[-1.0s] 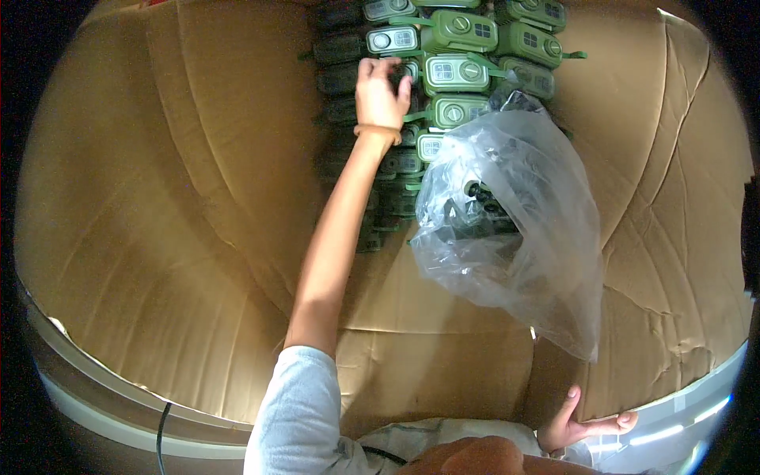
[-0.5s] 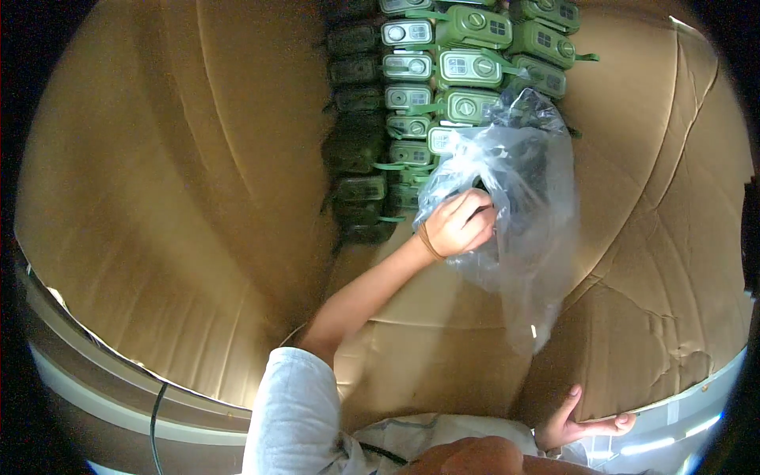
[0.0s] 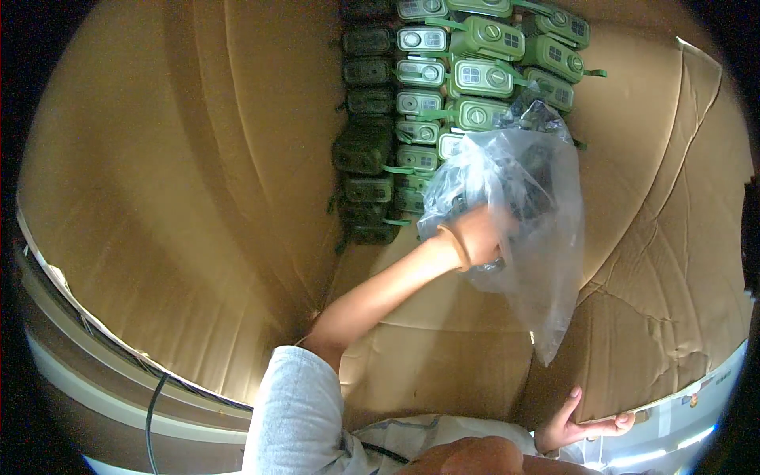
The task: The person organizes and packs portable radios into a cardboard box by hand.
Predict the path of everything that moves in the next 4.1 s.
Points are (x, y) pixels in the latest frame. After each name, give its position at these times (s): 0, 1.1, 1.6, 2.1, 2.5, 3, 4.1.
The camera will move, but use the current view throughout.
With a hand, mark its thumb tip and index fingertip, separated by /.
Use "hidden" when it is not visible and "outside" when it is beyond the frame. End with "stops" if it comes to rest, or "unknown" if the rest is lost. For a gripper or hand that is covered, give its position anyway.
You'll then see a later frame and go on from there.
clear plastic bag of small dark parts: (511, 214) (513, 218) (513, 218) (519, 218) (503, 186) (503, 203) (509, 219)
left hand: (501, 233)/(508, 224) (412, 103)/(403, 102) (414, 105)/(402, 104) (460, 182)/(443, 192) (497, 198)/(496, 194) (452, 179)/(448, 176) (408, 168)/(411, 167)
right hand: (582, 387)/(627, 409) (582, 391)/(629, 412) (587, 390)/(635, 412) (592, 380)/(641, 394) (592, 376)/(641, 384) (595, 377)/(642, 386) (603, 380)/(652, 392)

